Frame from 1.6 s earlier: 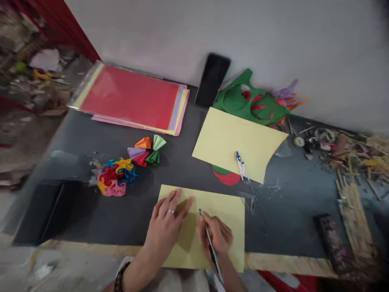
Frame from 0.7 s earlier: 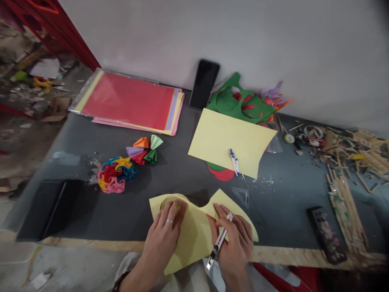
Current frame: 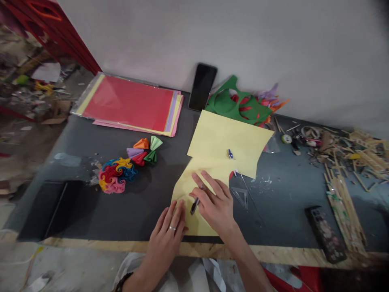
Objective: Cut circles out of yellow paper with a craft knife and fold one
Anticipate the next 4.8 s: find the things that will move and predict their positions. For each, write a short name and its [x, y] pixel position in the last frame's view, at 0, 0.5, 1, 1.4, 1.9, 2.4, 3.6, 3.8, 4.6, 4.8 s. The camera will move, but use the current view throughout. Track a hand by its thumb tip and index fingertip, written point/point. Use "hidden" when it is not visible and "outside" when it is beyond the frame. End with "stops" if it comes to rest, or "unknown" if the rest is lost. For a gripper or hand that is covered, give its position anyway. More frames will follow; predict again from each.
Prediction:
yellow paper sheet: [204, 195] [199, 187] stops
silver craft knife: [197, 201] [227, 204] [213, 202] [212, 201] [212, 202] [211, 204] [217, 217] [218, 219] [217, 231] [218, 231]
left hand: [184, 226]/[185, 212] [185, 217]/[186, 214] [179, 218]/[189, 200] [179, 217]/[190, 199] [178, 216]/[189, 198] [179, 215]/[189, 198] [179, 215]/[192, 199] [179, 216]/[195, 200] [182, 217]/[198, 201] [183, 218]/[199, 202]
right hand: [194, 192]/[193, 194] [205, 196]/[206, 197] [199, 196]/[194, 197] [198, 195]/[193, 197] [197, 196]/[193, 198] [198, 198]/[193, 198] [204, 208]/[201, 206] [205, 208]/[201, 207] [205, 214]/[202, 218] [206, 214]/[203, 218]

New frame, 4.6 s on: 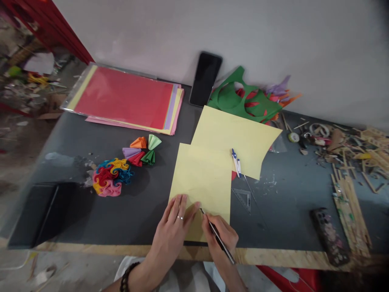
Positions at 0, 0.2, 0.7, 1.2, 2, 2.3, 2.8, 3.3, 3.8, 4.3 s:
yellow paper sheet: [200, 191] [199, 191] [199, 192] [200, 191] [200, 191] [199, 192] [193, 197] [190, 194] [170, 211] [169, 211]
silver craft knife: [218, 237] [220, 236] [219, 237] [214, 240] [210, 254] [211, 259] [217, 215] [215, 228] [205, 218] [242, 226]
left hand: [182, 220]/[199, 204] [182, 221]/[199, 204] [182, 222]/[200, 205] [182, 222]/[200, 206] [186, 223]/[200, 205] [182, 222]/[199, 206] [173, 237]/[189, 216] [183, 235]/[196, 217] [196, 252]/[203, 234] [194, 240]/[203, 223]
right hand: [206, 218]/[203, 222] [207, 218]/[204, 222] [206, 218]/[203, 223] [205, 219]/[201, 226] [205, 227]/[202, 238] [205, 231]/[203, 243] [209, 204]/[212, 194] [212, 217]/[209, 218] [205, 199]/[200, 210] [220, 205]/[211, 193]

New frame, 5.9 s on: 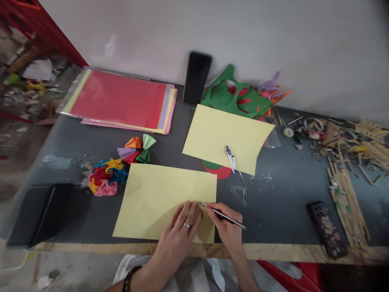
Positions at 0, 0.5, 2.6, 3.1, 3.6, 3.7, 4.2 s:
silver craft knife: [224, 216] [224, 220] hidden [289, 214] [244, 220] [234, 219] [222, 219]

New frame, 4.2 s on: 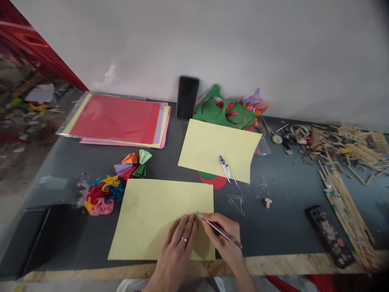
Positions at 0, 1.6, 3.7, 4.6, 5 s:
yellow paper sheet: [165, 220] [166, 219] [165, 220] [165, 227] [174, 233]
silver craft knife: [220, 231] [227, 239] [217, 256] [231, 264] [240, 198]
yellow paper circle: hidden hidden hidden [204, 237] [218, 182]
left hand: [186, 242]/[198, 223] [190, 239]/[198, 222] [193, 242]/[199, 220] [195, 251]/[188, 220] [184, 239]/[192, 220]
right hand: [205, 222]/[204, 219] [210, 228]/[208, 228] [215, 250]/[208, 231] [210, 246]/[216, 249] [227, 184]/[233, 186]

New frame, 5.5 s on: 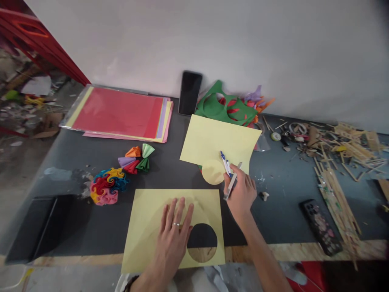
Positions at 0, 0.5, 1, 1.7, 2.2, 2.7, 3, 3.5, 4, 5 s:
silver craft knife: [232, 183] [208, 194] [205, 187] [208, 193] [209, 195] [211, 195] [212, 197] [215, 204] [217, 211] [219, 221]
left hand: [188, 224]/[194, 206] [186, 224]/[194, 208] [189, 221]/[194, 206] [190, 223]/[195, 206] [190, 222]/[195, 206] [190, 221]/[193, 200] [190, 221]/[193, 201] [190, 220]/[193, 200] [191, 220]/[194, 199] [190, 218]/[198, 199]
right hand: [226, 175]/[231, 166] [192, 191]/[190, 191] [191, 189]/[189, 192] [193, 191]/[191, 192] [196, 193]/[192, 193] [197, 194]/[194, 193] [198, 195]/[195, 194] [200, 198]/[197, 196] [202, 202]/[200, 201] [205, 209]/[203, 210]

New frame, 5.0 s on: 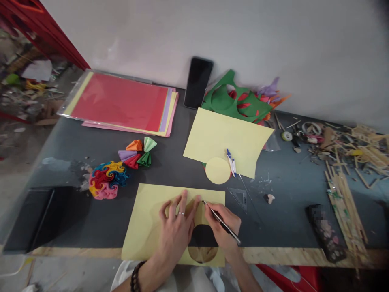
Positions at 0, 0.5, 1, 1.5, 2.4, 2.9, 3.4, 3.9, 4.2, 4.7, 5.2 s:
yellow paper sheet: [177, 225] [177, 225] [177, 225] [174, 229] [181, 235] [186, 231] [186, 224] [189, 219] stops
silver craft knife: [222, 222] [223, 231] [219, 242] [223, 239] [208, 217] [199, 195] [216, 198] [203, 186] [202, 189] [202, 192] [207, 200]
left hand: [191, 216]/[201, 198] [190, 216]/[202, 200] [194, 217]/[203, 200] [185, 221]/[195, 204] [180, 220]/[187, 203] [173, 219]/[183, 200] [177, 215]/[178, 194] [173, 213]/[181, 197] [172, 213]/[180, 194] stops
right hand: [207, 209]/[205, 210] [208, 212]/[206, 216] [208, 218]/[208, 227] [216, 213]/[211, 204] [200, 195]/[195, 193] [194, 181]/[190, 170] [199, 193]/[191, 192] [189, 187]/[183, 190] [188, 188]/[183, 189] [187, 189]/[183, 190] [190, 193]/[189, 197]

